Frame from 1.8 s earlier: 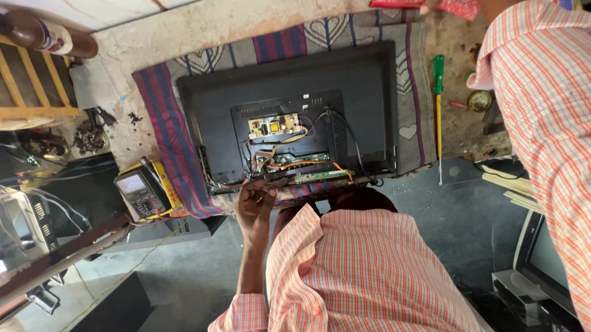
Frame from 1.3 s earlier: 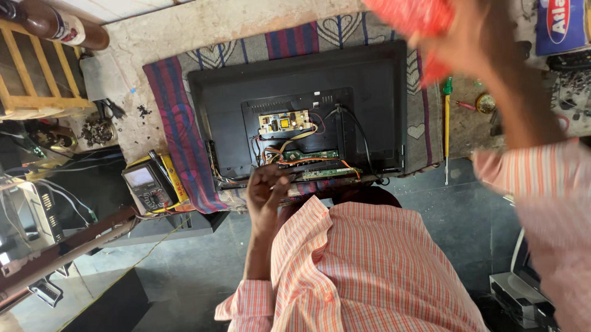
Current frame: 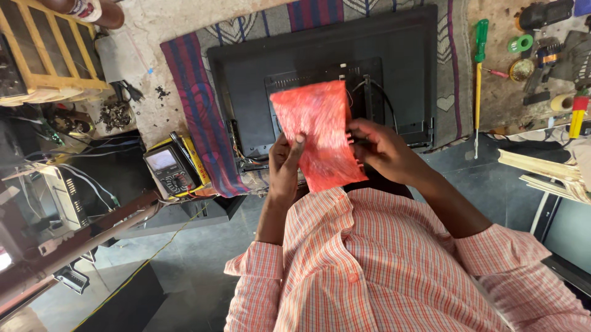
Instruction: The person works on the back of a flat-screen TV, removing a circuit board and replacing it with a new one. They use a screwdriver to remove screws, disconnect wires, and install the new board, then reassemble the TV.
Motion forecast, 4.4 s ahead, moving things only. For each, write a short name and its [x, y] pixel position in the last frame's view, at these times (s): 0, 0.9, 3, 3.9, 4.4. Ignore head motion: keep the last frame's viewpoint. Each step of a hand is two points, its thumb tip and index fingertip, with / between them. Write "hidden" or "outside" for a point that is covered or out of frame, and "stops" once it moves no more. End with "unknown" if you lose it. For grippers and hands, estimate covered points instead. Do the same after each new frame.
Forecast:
red bubble-wrap pouch: [316, 134] [283, 138] [245, 108] [264, 95] [264, 95]
blue circuit board: hidden [300, 136] [262, 95] [314, 79] [314, 79]
left hand: [300, 138]/[305, 139] [280, 147]/[273, 131] [244, 110]/[239, 106] [304, 89]/[300, 76] [473, 77]/[477, 55]
right hand: [349, 151]/[342, 133] [324, 147]/[315, 128] outside [517, 85]/[516, 75] [515, 79]/[518, 70]

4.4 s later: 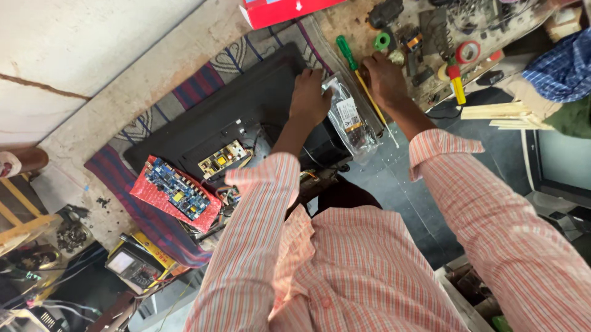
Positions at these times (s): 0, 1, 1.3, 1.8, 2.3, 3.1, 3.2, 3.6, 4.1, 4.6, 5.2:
clear plastic bag with label: [350, 120] [351, 136] [348, 134] [342, 118] [338, 125] [336, 136] [336, 136] [343, 142] [334, 137] [343, 116] [388, 79]
bundle of black strips and white ribbon cable: [348, 120] [350, 136] [345, 134] [342, 118] [336, 125] [335, 129] [335, 129] [336, 110] [317, 113] [291, 102] [236, 151]
left hand: [332, 91]/[324, 73] [325, 109]/[327, 98] [322, 114]/[324, 103] [319, 110]/[316, 109] [316, 109]/[315, 107] [320, 109]/[315, 103] [315, 109]/[310, 102] [325, 114]/[327, 110] [323, 106]/[316, 120] [283, 95]/[285, 101] [219, 153]/[210, 141]
right hand: [368, 73]/[365, 66] [337, 105]/[338, 103] [332, 106]/[334, 103] [333, 87]/[337, 85] [344, 78]/[348, 75] [329, 124]/[336, 114] [331, 123]/[336, 112] [329, 98]/[337, 94] [331, 138]/[336, 96] [355, 134]/[360, 114] [385, 85]/[401, 63]

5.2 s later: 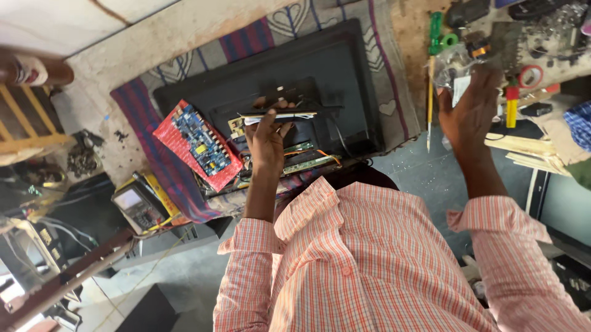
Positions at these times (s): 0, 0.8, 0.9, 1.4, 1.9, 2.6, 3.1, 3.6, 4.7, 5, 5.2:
clear plastic bag with label: [457, 88] [430, 88] stops
bundle of black strips and white ribbon cable: [284, 115] [275, 145] [272, 145] [252, 151] [254, 157] [256, 157] [259, 158] [247, 164] [244, 168] [239, 172] [239, 175]
left hand: [270, 112]/[263, 97] [276, 133]/[269, 133] [275, 133]/[265, 134] [256, 139]/[249, 127] [256, 138]/[251, 130] [255, 152]/[245, 131] [259, 154]/[246, 143] [251, 153]/[241, 139] [244, 156]/[237, 138] [244, 168]/[227, 148] [255, 177]/[234, 158]
right hand: [449, 93]/[477, 74] [300, 156]/[285, 149] [295, 157]/[279, 151] [281, 157]/[285, 148] [272, 170]/[263, 161] [281, 163]/[285, 172] [285, 158]/[281, 166] [273, 182]/[263, 170] [280, 183]/[265, 177] [266, 171]/[266, 176] [265, 178]/[267, 175]

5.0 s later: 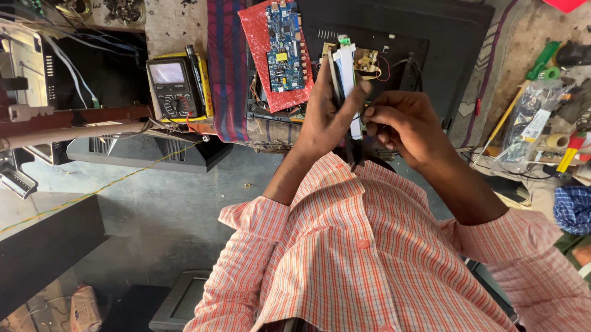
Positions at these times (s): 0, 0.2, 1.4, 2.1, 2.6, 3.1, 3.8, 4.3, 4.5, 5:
red bubble-wrap pouch: [276, 53] [276, 53] [276, 53] [276, 53] [276, 53] [276, 53] [276, 53] [276, 53] [278, 42] [279, 39]
blue circuit board: [286, 46] [286, 46] [286, 46] [286, 46] [286, 46] [286, 46] [286, 46] [286, 46] [291, 36] [296, 29]
bundle of black strips and white ribbon cable: [347, 94] [347, 96] [377, 98] [309, 97] [379, 94] [397, 99] [434, 99] [496, 83] [494, 74] [491, 82]
left hand: [368, 90]/[358, 59] [369, 108]/[356, 76] [379, 99]/[362, 88] [305, 89]/[312, 82] [407, 107]/[386, 93] [415, 99]/[402, 97] [458, 92]/[450, 90] [271, 37]/[254, 26] [269, 50]/[250, 41] [268, 32]/[260, 36]
right hand: [371, 110]/[367, 116] [368, 116]/[372, 114] [387, 101]/[386, 114] [468, 39]/[471, 48] [405, 96]/[387, 92] [438, 90]/[405, 89] [442, 102]/[443, 101] [511, 76]/[512, 81] [489, 81]/[520, 65] [446, 63]/[453, 51]

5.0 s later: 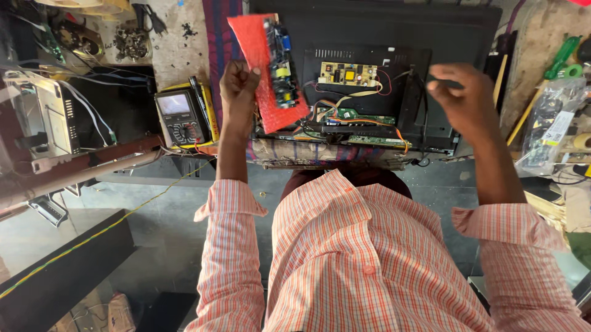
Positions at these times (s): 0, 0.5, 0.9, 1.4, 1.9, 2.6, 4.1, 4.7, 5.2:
red bubble-wrap pouch: [268, 72] [236, 62] [203, 63] [222, 48] stops
blue circuit board: [281, 65] [294, 67] [286, 67] [234, 47] [264, 42] [288, 29] stops
green and yellow screwdriver: [538, 89] [538, 89] [538, 89] [538, 89] [538, 89] [534, 95] [420, 121] [438, 109] [424, 101]
left hand: [255, 69]/[248, 74] [217, 66]/[213, 68] [191, 63]/[159, 50] [263, 71]/[253, 50] [243, 58]/[248, 60] [240, 62]/[245, 62] [331, 110]/[342, 97] [345, 106]/[345, 95] [343, 110]/[346, 105]
right hand: [431, 83]/[436, 69] [284, 81]/[317, 48] [287, 64]/[295, 59] [253, 66]/[252, 62] [419, 91]/[420, 83] [512, 125]/[524, 123] [378, 112]/[385, 105] [394, 99]/[400, 99] [387, 118]/[400, 119]

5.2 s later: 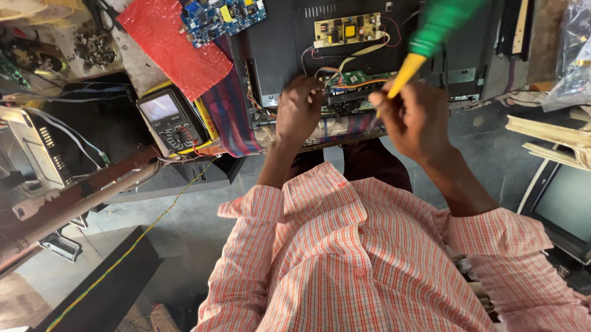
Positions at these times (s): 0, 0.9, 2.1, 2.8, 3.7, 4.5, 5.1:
green and yellow screwdriver: [411, 66] [454, 28] [333, 23] [387, 22] [358, 22] [462, 2] [484, 18]
yellow power supply board: [347, 30] [347, 30] [345, 38] [339, 37] hidden [357, 38] [359, 41]
left hand: [320, 92]/[323, 85] [320, 58]/[319, 49] [308, 58]/[303, 54] [319, 58]/[340, 30] [337, 41]/[337, 31] [326, 43]/[321, 43] [325, 45]/[315, 44]
right hand: [370, 98]/[385, 95] [408, 46]/[409, 42] [344, 51]/[345, 21] [354, 21]/[354, 17] [353, 32]/[341, 20] [421, 11]/[424, 2] [451, 26]/[458, 22]

